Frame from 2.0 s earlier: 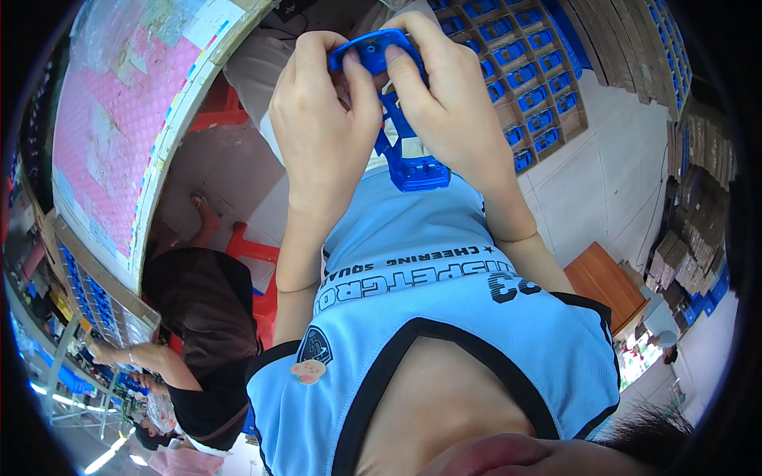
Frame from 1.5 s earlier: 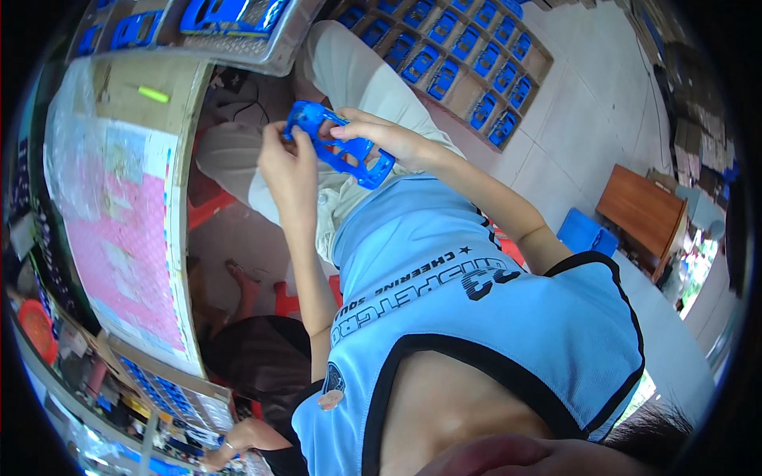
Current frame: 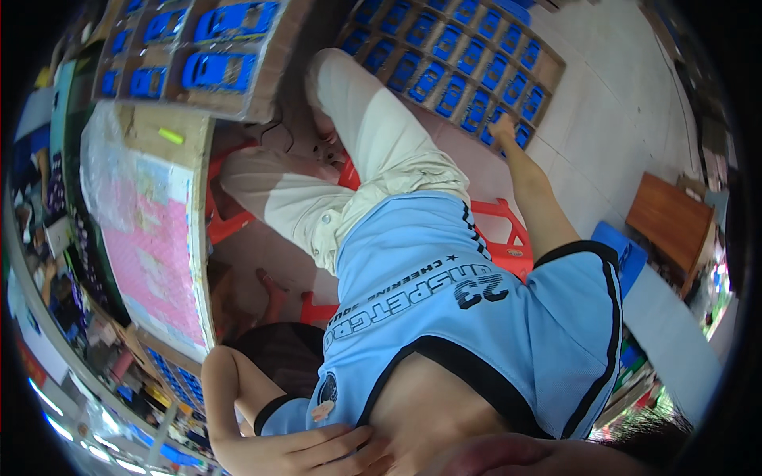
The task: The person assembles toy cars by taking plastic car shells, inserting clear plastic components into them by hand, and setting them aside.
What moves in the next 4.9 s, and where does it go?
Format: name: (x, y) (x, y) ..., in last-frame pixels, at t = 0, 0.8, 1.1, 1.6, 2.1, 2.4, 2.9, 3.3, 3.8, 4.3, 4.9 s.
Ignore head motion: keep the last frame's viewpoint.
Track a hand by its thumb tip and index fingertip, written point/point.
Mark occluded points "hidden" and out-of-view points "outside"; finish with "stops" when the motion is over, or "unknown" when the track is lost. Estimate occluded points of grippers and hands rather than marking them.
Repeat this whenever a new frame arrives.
blue toy car shell: (494, 123) (494, 123) (441, 78) (285, 192) (276, 237) (280, 240) (279, 242) (234, 275) (254, 246) (257, 252) (262, 246)
left hand: outside/(386, 450) (225, 362)/(233, 351) (184, 284)/(189, 278) (291, 460)/(305, 458) (297, 463)/(310, 461) (293, 465)/(306, 463) (285, 463)/(298, 460) (238, 261)/(227, 254) (264, 262)/(246, 257) (270, 269)/(250, 262) (279, 264)/(257, 260)
right hand: (484, 117)/(502, 111) (495, 95)/(513, 94) (452, 67)/(469, 63) (330, 145)/(338, 126) (307, 195)/(316, 174) (306, 203)/(316, 182) (298, 209)/(302, 189) (272, 211)/(268, 185) (272, 256)/(255, 169) stops

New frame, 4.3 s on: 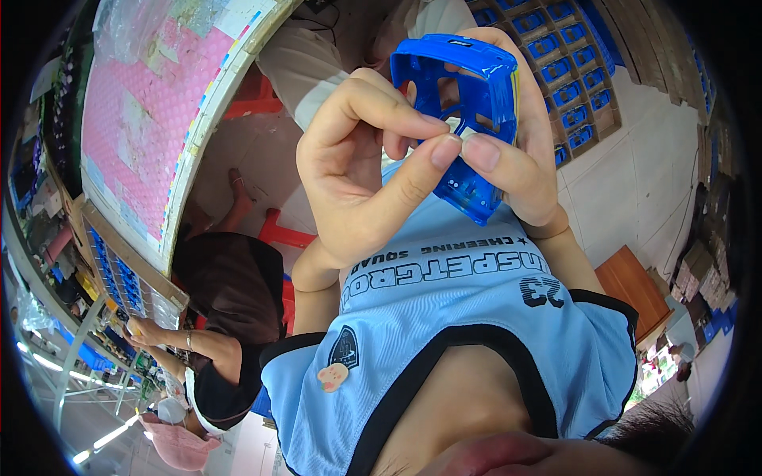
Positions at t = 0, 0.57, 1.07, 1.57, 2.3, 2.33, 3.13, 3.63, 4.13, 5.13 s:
blue toy car shell: (460, 121) (461, 119) (463, 120) (464, 118) (417, 187) (418, 194) (395, 252) (392, 261) stops
left hand: (458, 155)/(434, 128) (463, 155)/(443, 132) (465, 156)/(446, 135) (465, 159)/(444, 135) (401, 61)/(434, 117) (410, 65)/(438, 126) (496, 146)/(462, 207) (495, 141)/(461, 217) (492, 137)/(460, 216) (494, 143)/(457, 226)
right hand: (471, 148)/(453, 36) (477, 144)/(451, 36) (483, 146)/(452, 39) (517, 114)/(459, 33) (433, 161)/(421, 89) (449, 151)/(432, 80) (513, 120)/(492, 106) (520, 123)/(504, 111) (512, 113)/(505, 104) (517, 119)/(503, 114)

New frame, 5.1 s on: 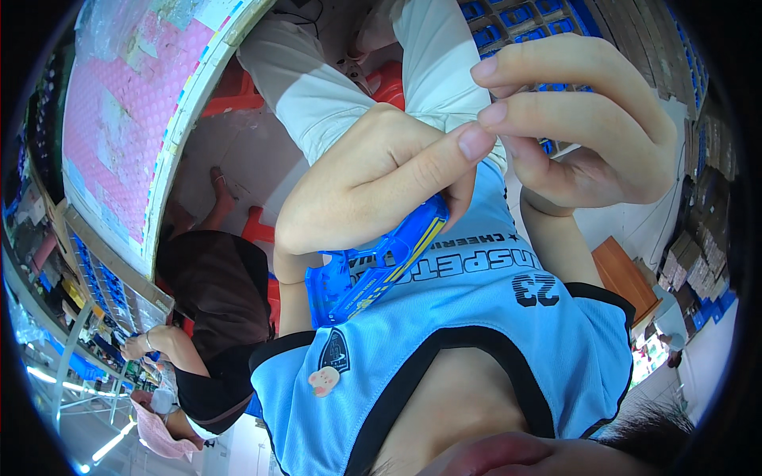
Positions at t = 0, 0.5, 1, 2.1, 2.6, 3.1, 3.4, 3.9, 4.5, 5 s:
blue toy car shell: (377, 264) (376, 264) (375, 263) (374, 269) (380, 253) (381, 253) (381, 252) (358, 171) (394, 99) (376, 70)
left hand: (491, 134)/(448, 223) (490, 138)/(447, 227) (489, 137)/(447, 226) (472, 135)/(431, 235) (481, 152)/(446, 189) (465, 163)/(434, 199) (465, 158)/(430, 201) (333, 4)/(378, 82) (164, 42)/(154, 45) (179, 37)/(176, 42)
right hand: (512, 110)/(500, 102) (505, 116)/(503, 108) (509, 119)/(509, 109) (508, 110)/(493, 110) (502, 172)/(512, 165) (501, 148)/(521, 174) (495, 127)/(517, 167) (397, 65)/(358, 107) (432, 51)/(357, 74) (548, 54)/(379, 4)

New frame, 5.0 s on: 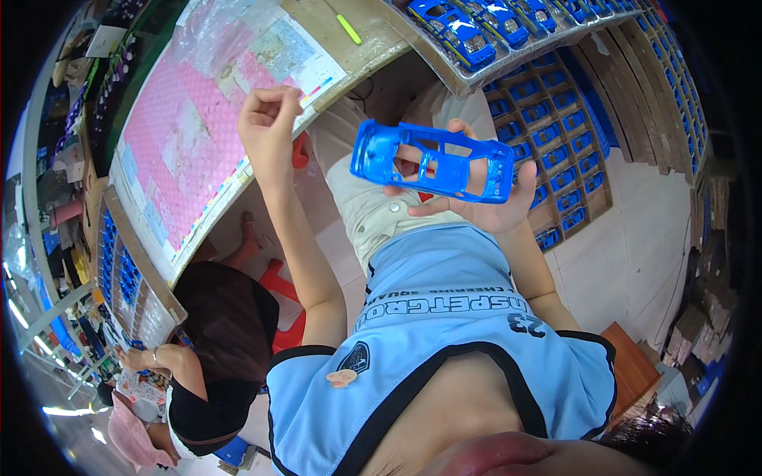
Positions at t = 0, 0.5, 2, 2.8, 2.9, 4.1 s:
small clear plastic insert: (298, 100) (343, 108) (406, 104) (410, 108) (409, 109) (404, 113)
left hand: (286, 89)/(282, 92) (342, 123)/(345, 88) (393, 123)/(397, 109) stops
right hand: (538, 157)/(439, 115) (502, 162)/(470, 141) (475, 205)/(460, 168) (464, 210)/(460, 171) (462, 212)/(458, 172) (451, 219)/(448, 177)

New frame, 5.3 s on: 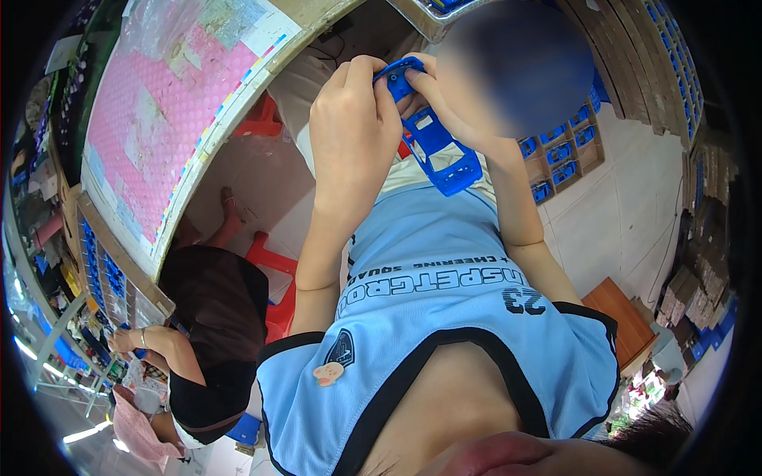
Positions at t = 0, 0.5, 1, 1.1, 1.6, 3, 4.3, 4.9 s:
blue toy car shell: (429, 129) (425, 132) (420, 133) (420, 134) (418, 134) (409, 131) (414, 123) (507, 135)
left hand: (382, 79)/(382, 75) (393, 78)/(387, 67) (390, 76)/(384, 69) (389, 76)/(384, 70) (394, 78)/(386, 71) (390, 79)/(383, 71) (387, 89)/(381, 82) (436, 115)/(433, 117)
right hand: (409, 71)/(391, 81) (399, 75)/(383, 79) (398, 78)/(385, 80) (397, 79)/(385, 81) (402, 78)/(394, 81) (401, 77)/(404, 80) (417, 82)/(419, 80) (517, 126)/(501, 129)

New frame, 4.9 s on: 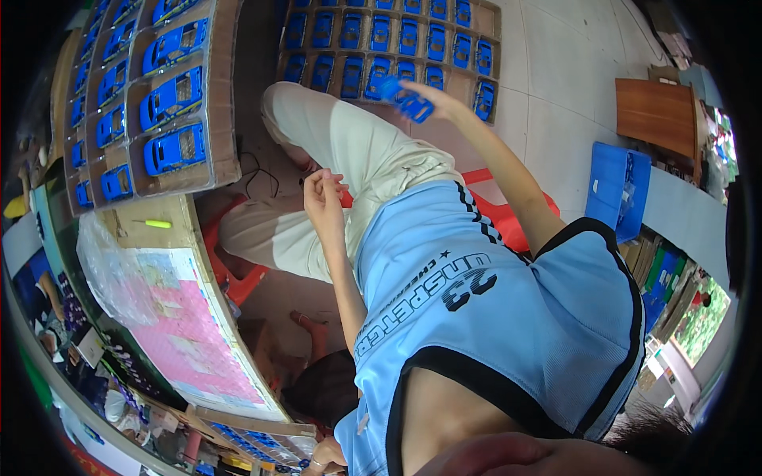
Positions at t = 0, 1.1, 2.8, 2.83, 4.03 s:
blue toy car shell: (405, 99) (461, 95) (461, 95) (461, 95) hidden
blue toy car shell: (485, 100) (485, 97) (317, 219) (316, 221) (274, 243)
left hand: (325, 173)/(329, 173) (328, 180)/(330, 179) (178, 281)/(179, 285) (177, 283)/(179, 286) (238, 273)/(231, 266)
right hand: (401, 84)/(397, 99) (471, 101)/(489, 93) (309, 179)/(297, 222) (308, 183)/(296, 229) (290, 270)/(230, 226)

